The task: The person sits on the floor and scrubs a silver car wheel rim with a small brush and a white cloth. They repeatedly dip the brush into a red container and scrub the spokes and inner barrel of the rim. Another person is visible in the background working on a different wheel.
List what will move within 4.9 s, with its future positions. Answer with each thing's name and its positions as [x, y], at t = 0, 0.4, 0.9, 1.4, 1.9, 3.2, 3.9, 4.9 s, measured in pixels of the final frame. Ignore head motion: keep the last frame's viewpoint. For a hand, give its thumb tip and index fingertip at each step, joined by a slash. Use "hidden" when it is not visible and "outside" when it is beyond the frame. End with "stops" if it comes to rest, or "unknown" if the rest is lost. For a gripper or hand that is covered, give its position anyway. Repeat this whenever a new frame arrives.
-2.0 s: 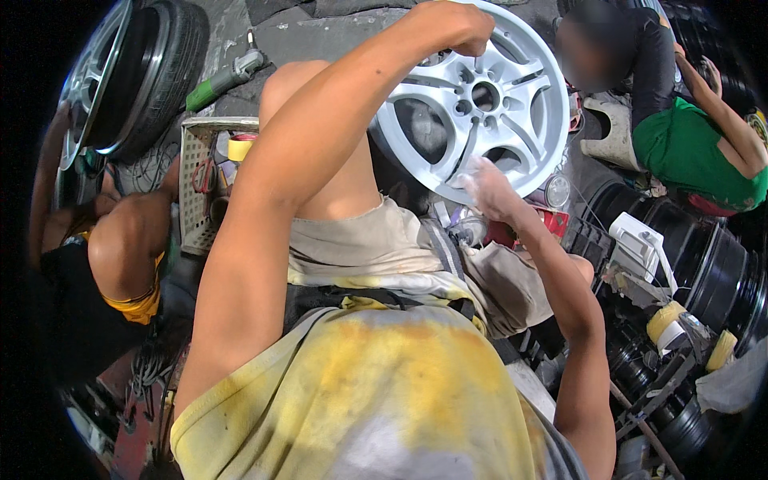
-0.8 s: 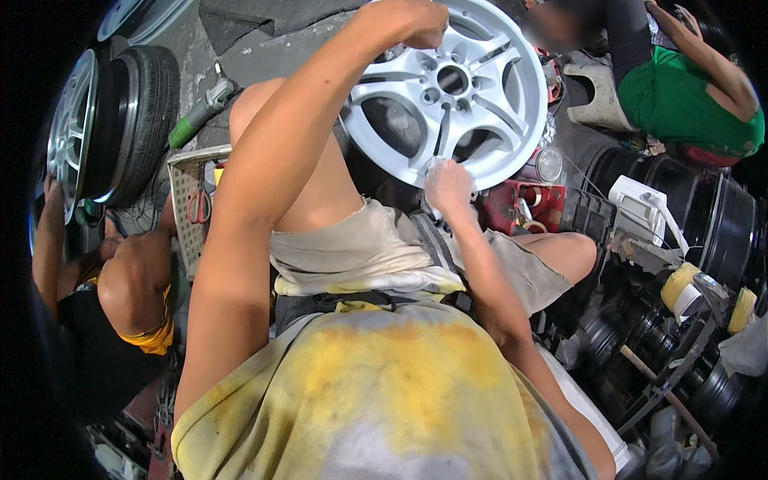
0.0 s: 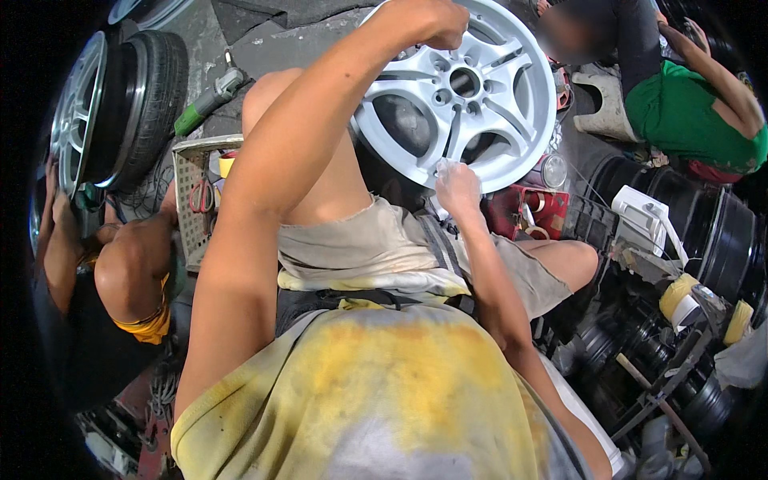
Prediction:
small gray-white sanding sheet: [443, 168] [437, 170] [444, 166] [479, 175] [472, 176] [473, 158] [471, 124] [460, 143]
left hand: [436, 36]/[436, 36] [435, 42]/[436, 41] [435, 43]/[435, 41] [420, 159]/[425, 157] [416, 164]/[417, 160] [421, 61]/[429, 57] [407, 101]/[414, 74] [478, 110]/[475, 118]
right hand: [440, 175]/[442, 176] [438, 172]/[439, 174] [439, 175]/[441, 173] [477, 179]/[477, 170] [465, 188]/[468, 174] [466, 164]/[476, 167] [469, 137]/[467, 124] [472, 143]/[480, 139]

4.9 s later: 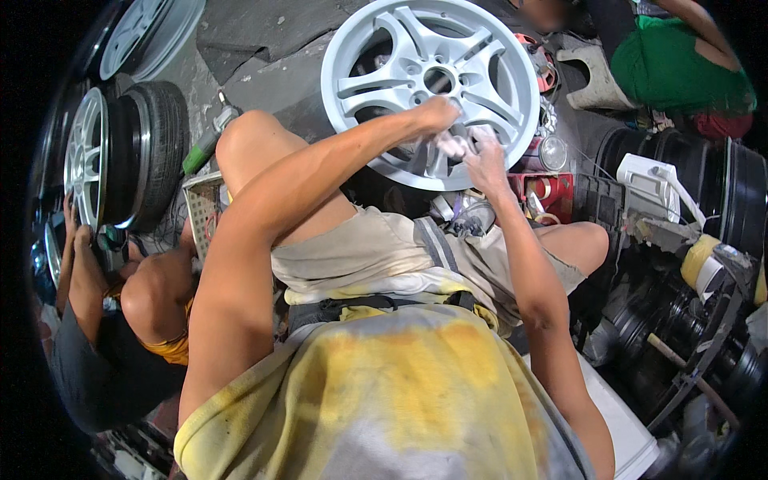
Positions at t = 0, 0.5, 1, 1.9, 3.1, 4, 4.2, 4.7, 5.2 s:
small gray-white sanding sheet: [449, 142] [445, 121] [448, 138] [449, 133] [435, 154] [398, 163] [366, 130] [377, 135] [388, 152]
left hand: [460, 106]/[460, 114] outside outside [433, 6]/[444, 11] [420, 18]/[438, 22] outside outside outside outside
right hand: [461, 139]/[468, 134] [453, 137]/[448, 134] [455, 141]/[457, 138] [466, 141]/[447, 129] [433, 156]/[431, 140] [396, 163]/[385, 156] [375, 143]/[363, 131] [381, 148]/[376, 140] [389, 155]/[375, 145]

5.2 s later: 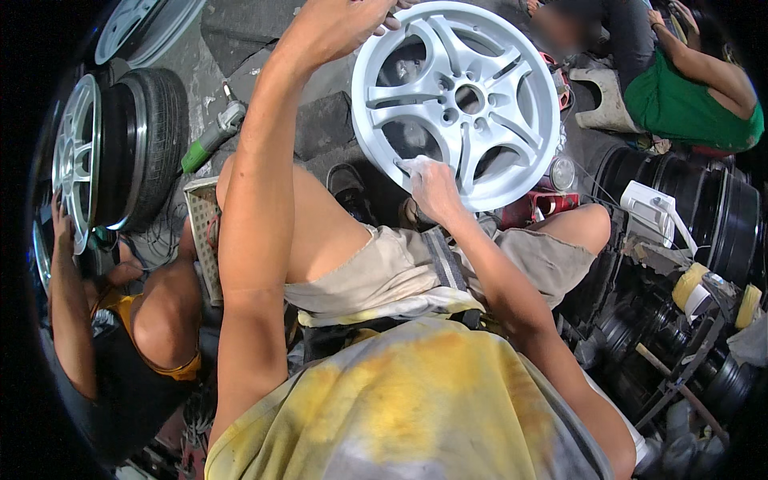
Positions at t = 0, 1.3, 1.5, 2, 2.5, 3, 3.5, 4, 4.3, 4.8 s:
small gray-white sanding sheet: [410, 166] [386, 139] [380, 132] [364, 88] [365, 91] [428, 179] [370, 114] [395, 145] [410, 166] [444, 122]
left hand: outside/[411, 2] [422, 19]/[431, 25] [418, 18]/[430, 25] [414, 19]/[424, 22] [402, 20]/[411, 21] [397, 31]/[406, 29] [406, 35]/[408, 34] [379, 126]/[379, 122] [356, 102]/[361, 97] [371, 107]/[376, 90]
right hand: [411, 168]/[397, 157] [387, 146]/[383, 141] [390, 130]/[381, 125] [362, 97]/[364, 98] [365, 99]/[371, 97] [440, 200]/[433, 189] [371, 143]/[367, 129] [400, 162]/[392, 151] [411, 172]/[400, 162] [445, 130]/[442, 122]

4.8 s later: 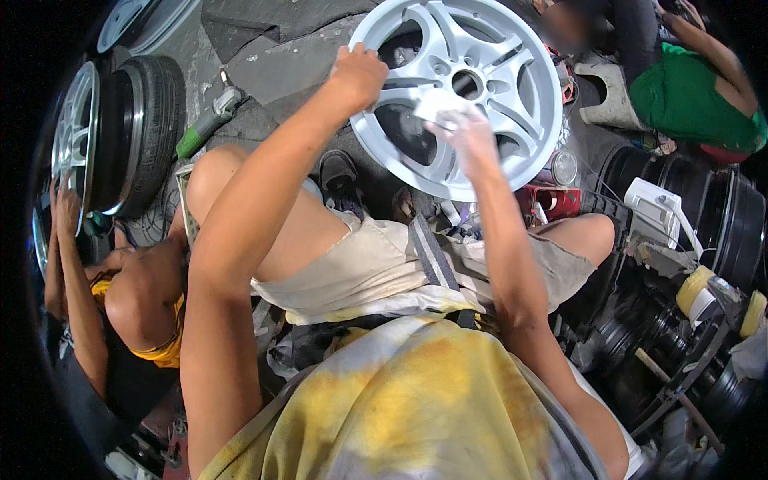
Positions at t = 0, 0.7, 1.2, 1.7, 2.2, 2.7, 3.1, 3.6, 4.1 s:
small gray-white sanding sheet: [437, 108] [451, 138] [430, 101] [403, 98] [381, 96] [413, 100] [402, 98] [453, 134] [442, 113]
left hand: [362, 94]/[367, 76] outside outside outside outside outside outside outside outside
right hand: [437, 116]/[435, 109] [434, 132]/[449, 121] [419, 114]/[435, 102] [401, 106]/[403, 89] [391, 109]/[390, 92] [407, 105]/[439, 88] [404, 100]/[431, 82] [437, 136]/[454, 126] [429, 117]/[447, 109]

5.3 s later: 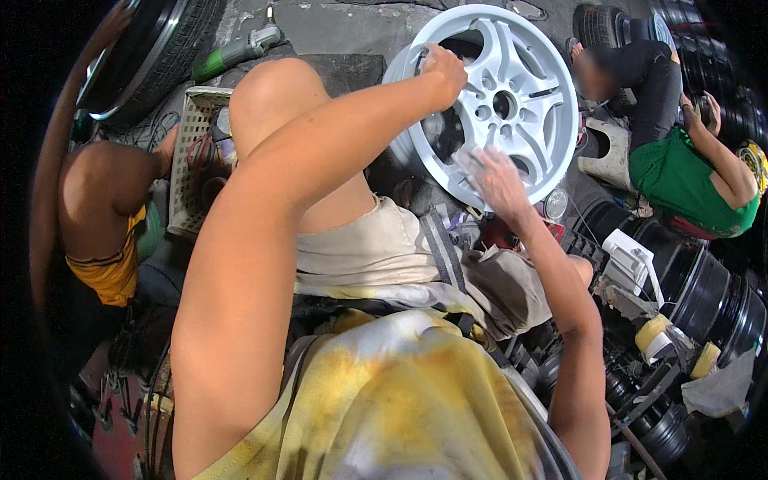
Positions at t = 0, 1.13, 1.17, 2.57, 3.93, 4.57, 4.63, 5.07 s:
small gray-white sanding sheet: [468, 161] [443, 176] [444, 169] [446, 176] [426, 151] [429, 114] [437, 90] [420, 86]
left hand: [434, 93]/[444, 79] [490, 48]/[489, 45] [490, 48]/[489, 43] [500, 44]/[494, 38] [495, 40]/[476, 27] [500, 40]/[473, 22] [500, 37]/[471, 19] [500, 30]/[471, 16]
right hand: [472, 173]/[462, 159] [447, 170]/[450, 171] [447, 169]/[451, 170] [442, 170]/[446, 171] [425, 148]/[423, 148] [435, 90]/[424, 103] [466, 84]/[445, 85] [410, 86]/[417, 94]

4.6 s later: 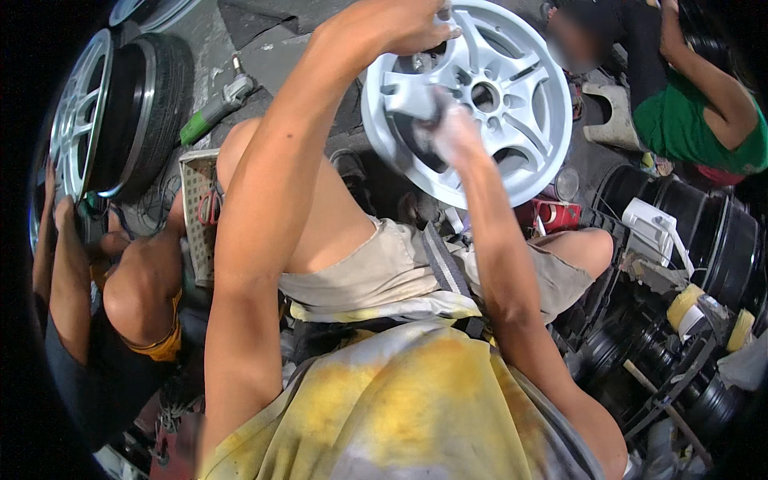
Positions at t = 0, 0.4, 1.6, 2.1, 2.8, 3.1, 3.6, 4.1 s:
small gray-white sanding sheet: [412, 100] [394, 99] [472, 43] [470, 61] [403, 86] [405, 73] [396, 91] [425, 142]
left hand: [447, 32]/[414, 22] [443, 25]/[412, 20] [448, 32]/[447, 31] [461, 37]/[458, 28] [409, 6]/outside [415, 5]/outside [404, 7]/outside [409, 11]/outside
right hand: [438, 86]/[419, 91] [383, 103]/[393, 109] [469, 57]/[489, 39] [471, 61]/[477, 57] [394, 92]/[399, 92] [394, 76]/[399, 77] [390, 89]/[396, 88] [421, 141]/[426, 142]

